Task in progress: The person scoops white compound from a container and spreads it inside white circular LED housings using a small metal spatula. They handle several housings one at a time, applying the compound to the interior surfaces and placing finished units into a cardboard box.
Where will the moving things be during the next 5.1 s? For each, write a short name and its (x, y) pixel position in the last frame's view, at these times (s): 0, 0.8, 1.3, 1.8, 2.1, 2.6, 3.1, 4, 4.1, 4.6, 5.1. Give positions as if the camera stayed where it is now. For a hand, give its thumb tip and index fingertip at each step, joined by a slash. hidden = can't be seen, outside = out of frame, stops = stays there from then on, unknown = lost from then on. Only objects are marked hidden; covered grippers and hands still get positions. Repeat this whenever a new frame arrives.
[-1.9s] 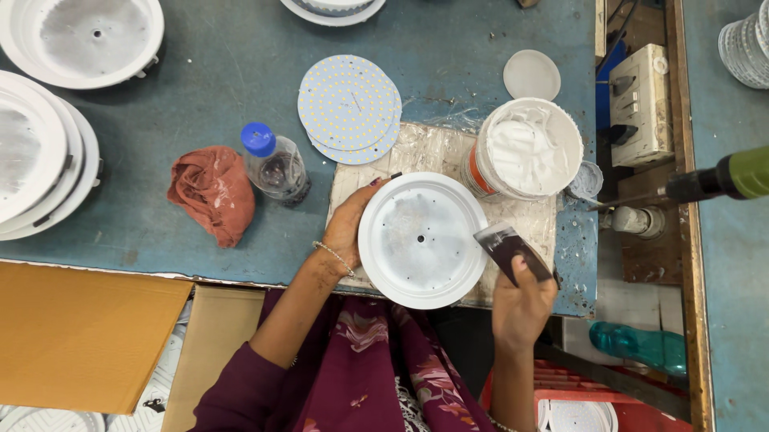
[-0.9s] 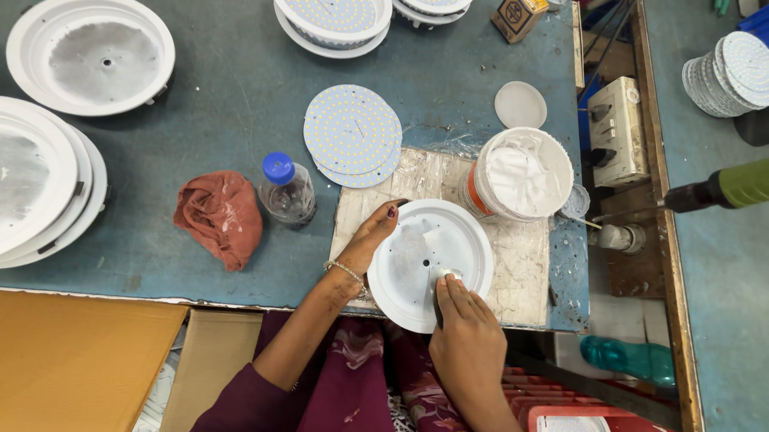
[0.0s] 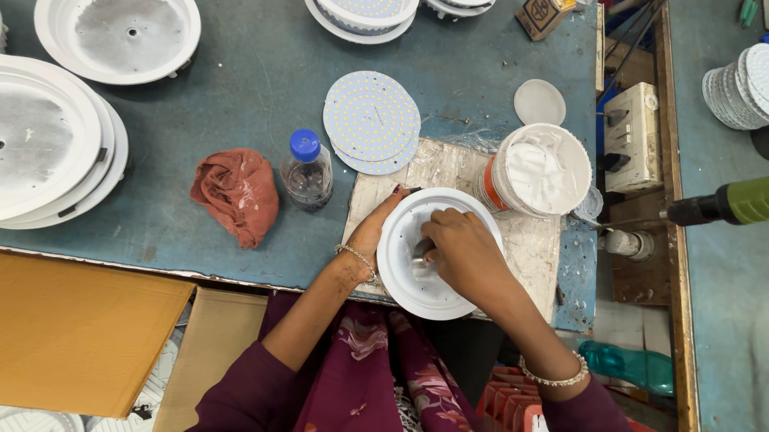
white round LED housing: (435, 253) (435, 253) (436, 253) (437, 253) (436, 252) (437, 253) (438, 255) (438, 254) (437, 252) (436, 254) (460, 283)
small metal spatula: (424, 248) (555, 167) (539, 178) (546, 169) (552, 164) (549, 159) (566, 172) (457, 247) (457, 254) (449, 283) (503, 280)
left hand: (397, 190)/(423, 197) (399, 195)/(422, 199) (400, 193)/(423, 202) (400, 192)/(424, 202) (401, 192)/(425, 201) (401, 194)/(423, 203) (401, 195)/(425, 203) (408, 204)/(420, 192) (409, 202)/(419, 191) (408, 204)/(422, 191) (447, 251)/(452, 225)
right hand: (432, 256)/(426, 241) (567, 169)/(558, 156) (543, 184)/(535, 159) (541, 168)/(553, 139) (547, 159)/(564, 134) (537, 161)/(549, 139) (562, 166)/(589, 153) (446, 284)/(458, 246) (442, 288)/(456, 253) (436, 309)/(451, 276) (506, 279)/(501, 277)

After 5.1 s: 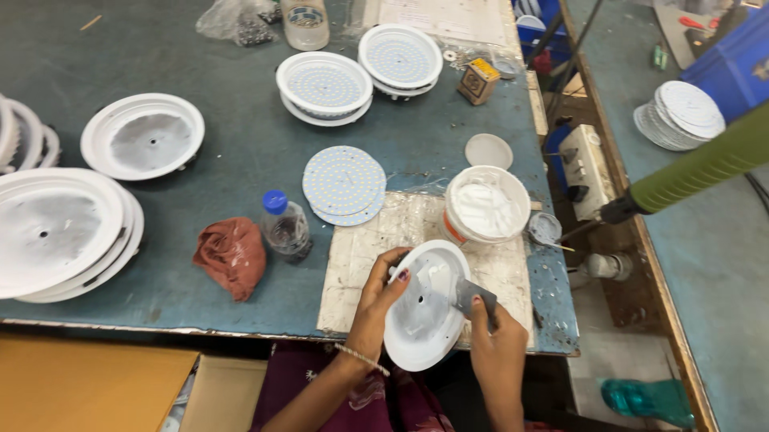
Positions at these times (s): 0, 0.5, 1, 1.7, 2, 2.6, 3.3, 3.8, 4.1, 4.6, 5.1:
white round LED housing: (425, 304) (441, 319) (442, 298) (435, 293) (436, 293) (433, 289) (431, 292) (434, 292) (433, 292) (427, 287) (431, 293)
small metal spatula: (475, 301) (465, 294) (430, 345) (431, 352) (464, 296) (453, 315) (464, 304) (440, 338) (432, 283) (447, 328) (447, 333)
left hand: (407, 275)/(413, 254) (436, 293)/(437, 271) (428, 262)/(434, 248) (418, 250)/(427, 241) (421, 251)/(429, 240) (416, 251)/(423, 238) (416, 256)/(422, 243) (417, 265)/(422, 246) (412, 258)/(418, 243) (404, 246)/(415, 236) (411, 258)/(417, 243)
right hand: (476, 299)/(474, 299) (457, 295)/(460, 283) (433, 343)/(420, 315) (433, 345)/(418, 322) (469, 303)/(456, 278) (460, 323)/(443, 299) (468, 316)/(458, 293) (434, 341)/(437, 307) (441, 301)/(432, 276) (472, 340)/(438, 323) (445, 335)/(447, 306)

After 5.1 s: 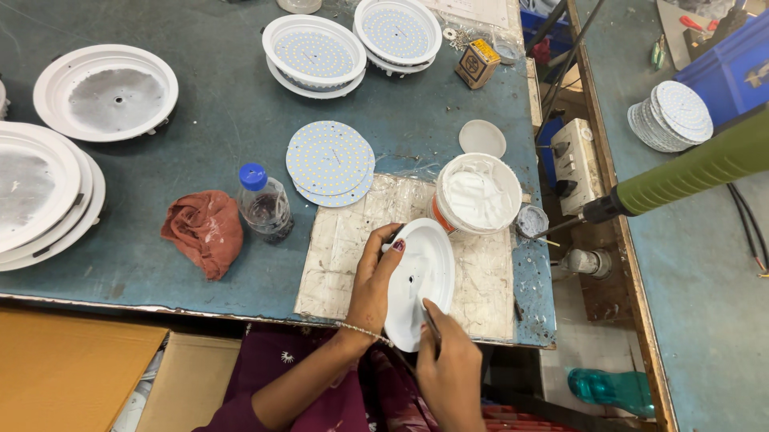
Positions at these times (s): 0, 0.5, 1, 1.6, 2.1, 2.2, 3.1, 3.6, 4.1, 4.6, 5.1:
white round LED housing: (417, 283) (419, 288) (426, 293) (429, 297) (433, 295) (436, 297) (434, 296) (437, 302) (447, 294) (438, 285) (440, 289)
small metal spatula: (430, 324) (432, 290) (447, 261) (448, 274) (455, 274) (442, 271) (429, 318) (433, 291) (428, 292) (460, 322) (421, 337)
right hand: (428, 326)/(431, 297) (437, 296)/(428, 275) (443, 265)/(442, 245) (446, 276)/(439, 251) (446, 277)/(446, 259) (438, 268)/(439, 251) (432, 333)/(431, 308) (438, 296)/(430, 270) (434, 302)/(422, 273) (465, 327)/(446, 305) (416, 341)/(426, 298)

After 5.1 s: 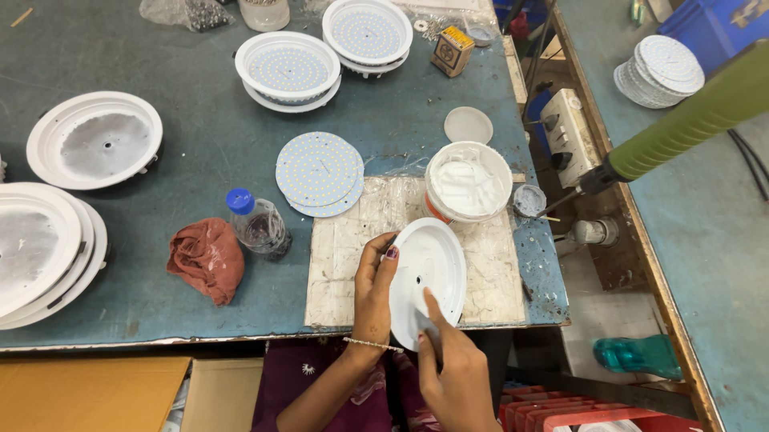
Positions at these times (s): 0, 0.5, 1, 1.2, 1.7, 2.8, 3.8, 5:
white round LED housing: (424, 283) (424, 286) (424, 284) (419, 285) (406, 277) stops
small metal spatula: (429, 332) (428, 313) (437, 321) (429, 322) (474, 277) (495, 180) (496, 166) (424, 273)
round LED circuit board: (318, 168) (318, 168) (318, 168) (318, 168) (318, 168) (341, 159) (397, 252) (412, 266)
left hand: (391, 253)/(400, 238) (387, 256)/(395, 240) (387, 257)/(395, 242) (382, 253)/(391, 239) (379, 221)/(383, 216) (381, 162)/(312, 134) (347, 227)/(408, 213) (369, 256)/(406, 242)
right hand: (425, 337)/(429, 293) (436, 319)/(423, 293) (435, 329)/(435, 292) (420, 321)/(421, 287) (466, 279)/(463, 274) (501, 188)/(491, 171) (498, 171)/(491, 162) (432, 308)/(425, 273)

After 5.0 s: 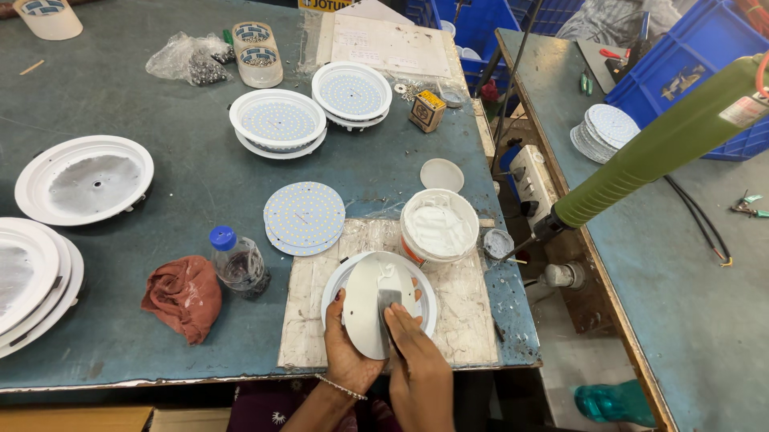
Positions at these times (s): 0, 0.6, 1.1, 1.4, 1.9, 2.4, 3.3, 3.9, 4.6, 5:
small metal spatula: (389, 310) (435, 304) (436, 303) (433, 307) (432, 321) (397, 361) (380, 336) (429, 340) (395, 355) (404, 310)
round LED circuit board: (380, 304) (396, 320) (392, 324) (395, 323) (391, 322) (385, 316) (381, 318) (375, 319) (367, 313) (378, 316)
left hand: (338, 294)/(376, 281) (381, 324)/(396, 275) (371, 328)/(390, 280) (381, 333)/(397, 278) (375, 313)/(394, 286) (359, 300)/(395, 291) (347, 282)/(391, 282) (338, 293)/(386, 283) (333, 302)/(378, 283) (339, 298)/(381, 280)
right hand: (397, 345)/(391, 310) (423, 302)/(423, 286) (427, 302)/(428, 290) (422, 306)/(423, 296) (417, 320)/(416, 296) (399, 353)/(387, 327) (396, 346)/(375, 322) (423, 344)/(414, 321) (404, 361)/(391, 335) (414, 322)/(400, 295)

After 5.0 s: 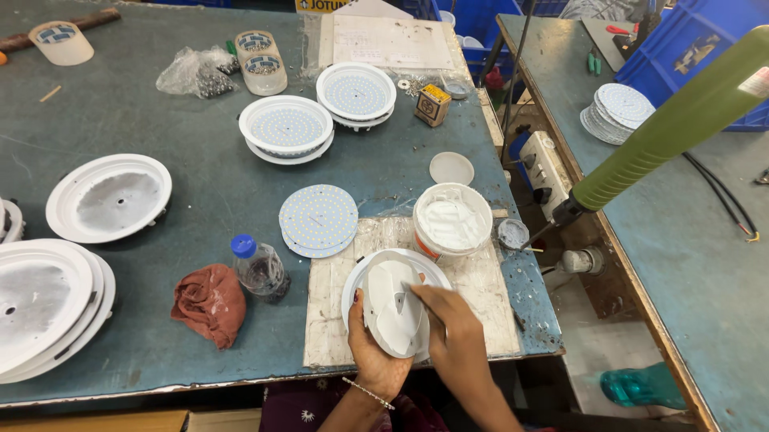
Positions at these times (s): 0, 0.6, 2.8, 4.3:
white round LED housing: (396, 302) (396, 302) (342, 291) (362, 145)
small metal spatula: (421, 301) (413, 293) (492, 295) (478, 299)
round LED circuit board: (395, 308) (409, 315) (347, 295) (362, 147)
left hand: (356, 294)/(395, 273) (372, 300)/(410, 285) (320, 304)/(307, 270) (352, 159)/(335, 156)
right hand: (432, 313)/(416, 286) (425, 309)/(410, 283) (483, 294)/(479, 283) (469, 298)/(467, 287)

